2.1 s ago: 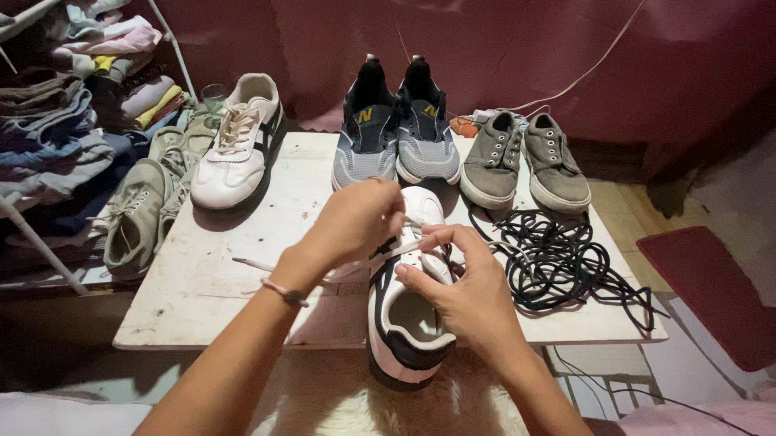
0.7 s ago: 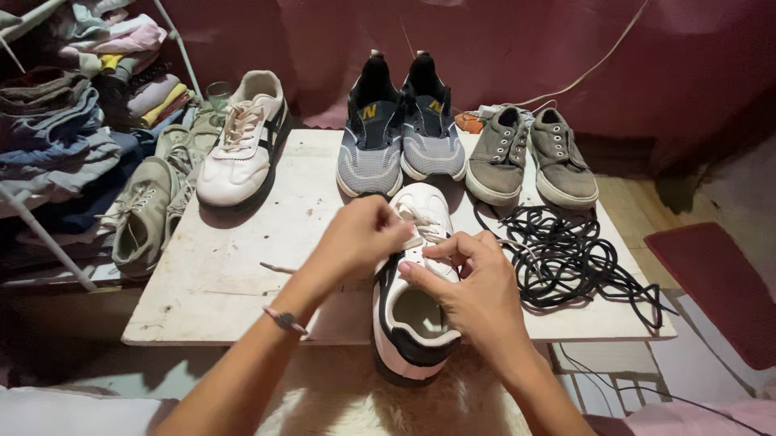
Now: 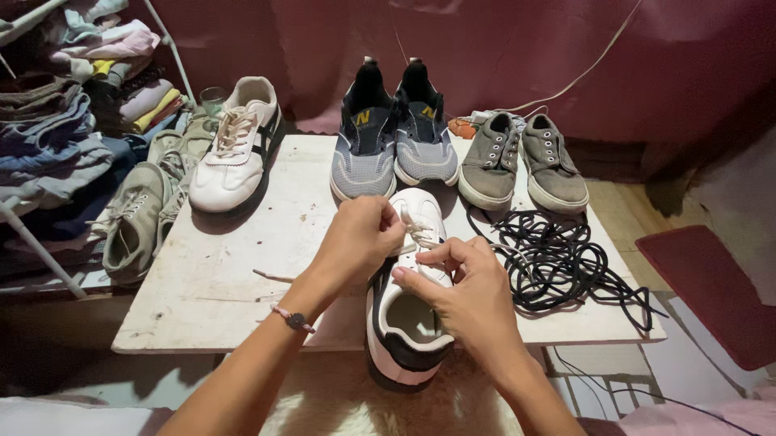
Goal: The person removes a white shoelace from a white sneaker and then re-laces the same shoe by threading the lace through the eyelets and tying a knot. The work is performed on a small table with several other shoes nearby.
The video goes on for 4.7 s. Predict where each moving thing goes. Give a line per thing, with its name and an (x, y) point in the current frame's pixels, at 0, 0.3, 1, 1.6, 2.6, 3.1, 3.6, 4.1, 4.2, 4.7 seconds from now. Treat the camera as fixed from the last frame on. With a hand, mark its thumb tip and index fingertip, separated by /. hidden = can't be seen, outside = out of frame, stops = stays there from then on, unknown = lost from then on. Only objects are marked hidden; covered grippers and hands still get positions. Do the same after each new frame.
white shoelace: (412, 233) (398, 232) (407, 233) (389, 230) (393, 228) (402, 229) (388, 226) (413, 232) (415, 232) (401, 230)
left hand: (402, 222)/(391, 231) (376, 201)/(366, 204) (386, 243)/(390, 234) (359, 223)/(360, 211) (368, 225)/(361, 214) (384, 229)/(379, 224) (345, 205)/(342, 202) (394, 238)/(396, 231) (391, 237)/(393, 238) (369, 219)/(370, 219)

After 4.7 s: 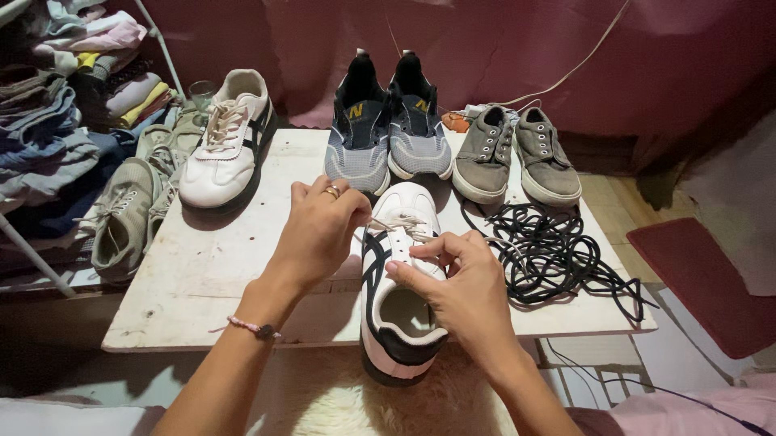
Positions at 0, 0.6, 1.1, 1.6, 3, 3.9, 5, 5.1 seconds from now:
white shoelace: (394, 226) (393, 224) (387, 223) (413, 230) (412, 240) (412, 227) (413, 238) (413, 234)
left hand: (361, 215)/(363, 216) (363, 214)/(357, 213) (343, 199)/(334, 197) (413, 231)/(411, 226) (419, 232)/(417, 233) (405, 221)/(420, 203) (413, 230)/(413, 227) (414, 225)/(413, 225)
right hand: (391, 272)/(416, 255) (390, 268)/(416, 252) (407, 254)/(444, 245) (404, 260)/(426, 254) (410, 264)/(424, 249) (408, 262)/(420, 245) stops

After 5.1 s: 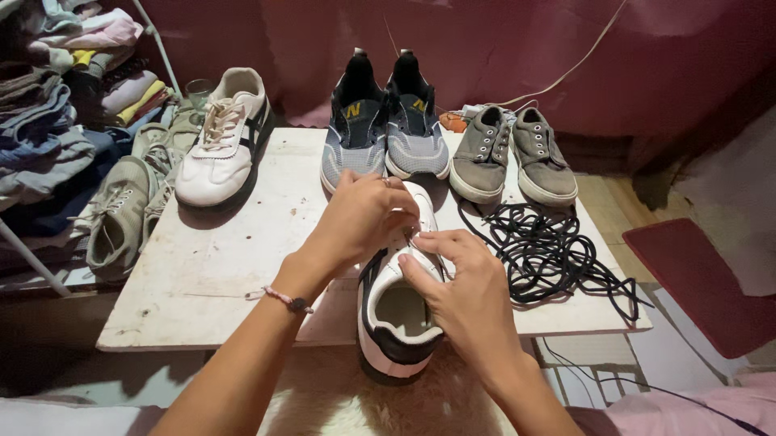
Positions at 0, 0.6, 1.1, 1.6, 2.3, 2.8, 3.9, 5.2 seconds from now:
white shoelace: (411, 233) (411, 223) (403, 222) (407, 236) (406, 228) (407, 226) (397, 219) (358, 219)
left hand: (413, 223)/(411, 223) (406, 206)/(401, 204) (391, 189)/(391, 193) (414, 223)/(411, 221) (414, 219)/(435, 192) (409, 201)/(408, 198) (387, 166)/(383, 164) (207, 142)/(221, 140)
right hand: (404, 262)/(417, 243) (405, 262)/(417, 243) (405, 262)/(417, 245) (405, 260)/(416, 241) (405, 261)/(417, 244) (406, 262)/(416, 244) (404, 261)/(415, 246) (423, 204)/(419, 202)

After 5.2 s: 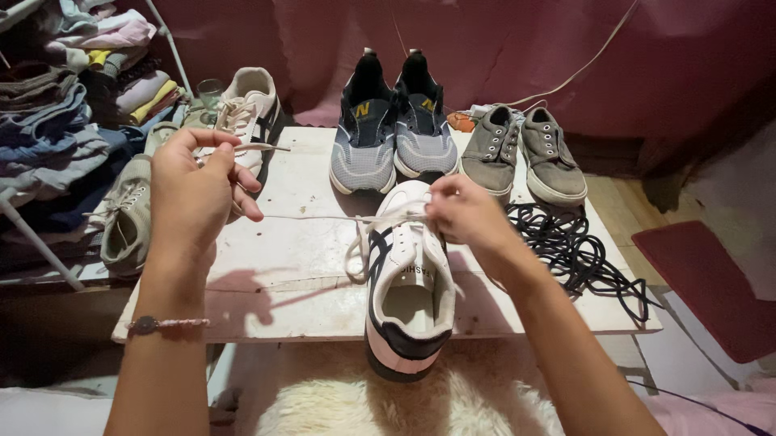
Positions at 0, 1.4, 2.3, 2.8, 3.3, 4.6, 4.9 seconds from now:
white shoelace: (370, 219) (427, 234) (427, 235) (427, 232) (415, 217) (426, 221) (426, 230)
left hand: (225, 143)/(238, 141) (422, 218)/(422, 216) (430, 226)/(434, 219) (426, 219)/(424, 219) (403, 193)/(409, 185) (428, 218)/(433, 203) (426, 226)/(426, 218)
right hand: (435, 205)/(430, 203) (422, 245)/(435, 234) (425, 251)/(435, 251) stops

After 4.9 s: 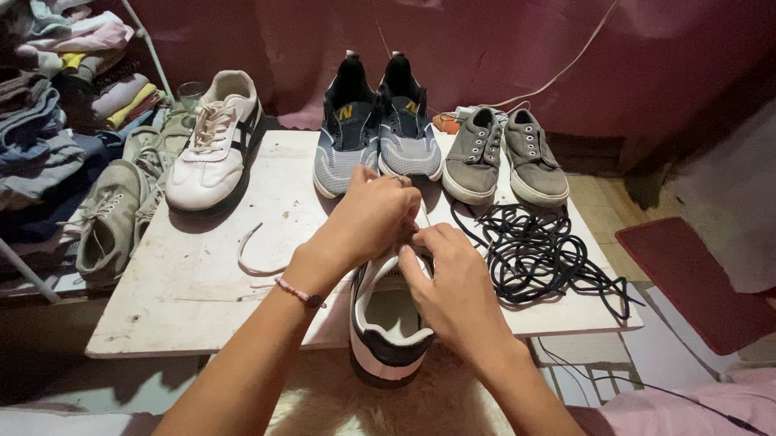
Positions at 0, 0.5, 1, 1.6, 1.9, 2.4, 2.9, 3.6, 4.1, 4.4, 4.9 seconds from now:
white shoelace: (409, 230) (395, 218) (406, 233) (402, 222) (403, 225) (408, 227) (399, 216) (388, 212) (384, 209) (400, 206) (402, 220)
left hand: (409, 226)/(408, 218) (383, 206)/(386, 190) (402, 224)/(402, 215) (408, 216)/(402, 203) (400, 214)/(398, 205) (406, 213)/(405, 215) (395, 202)/(397, 186) (371, 190)/(375, 186) (356, 173)/(353, 174) (395, 184)/(392, 163) (399, 212)/(407, 210)

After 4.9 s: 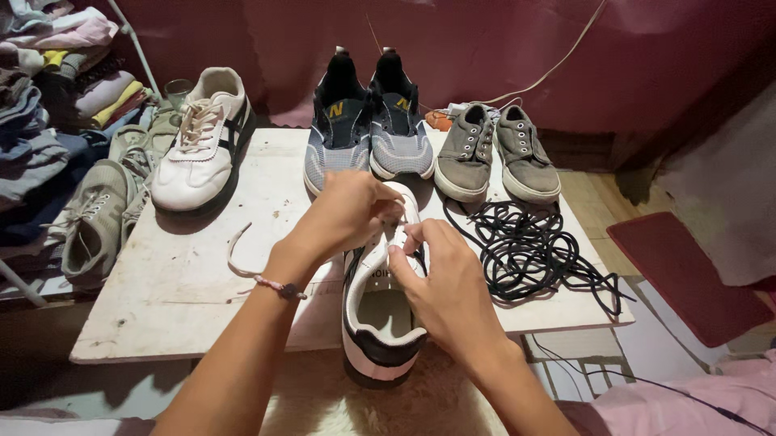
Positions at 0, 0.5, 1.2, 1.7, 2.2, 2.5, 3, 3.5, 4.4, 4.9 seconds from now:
white shoelace: (392, 220) (389, 217) (393, 226) (385, 204) (381, 218) (380, 219) (407, 211) (398, 223) (432, 234) (416, 227)
left hand: (389, 213)/(396, 211) (392, 208)/(394, 203) (403, 220)/(403, 215) (398, 177)/(392, 175) (434, 141)/(442, 137) (409, 117)/(428, 112) (377, 221)/(365, 211) (376, 217)/(372, 234) (385, 150)/(382, 153) (382, 213)/(375, 214)
right hand: (395, 249)/(413, 246) (394, 252)/(412, 246) (394, 252)/(416, 252) (391, 263)/(407, 238) (378, 197)/(378, 193) (400, 187)/(409, 148) (470, 179)/(467, 169) (448, 226)/(444, 227) (518, 216)/(485, 199) (454, 199)/(453, 194)

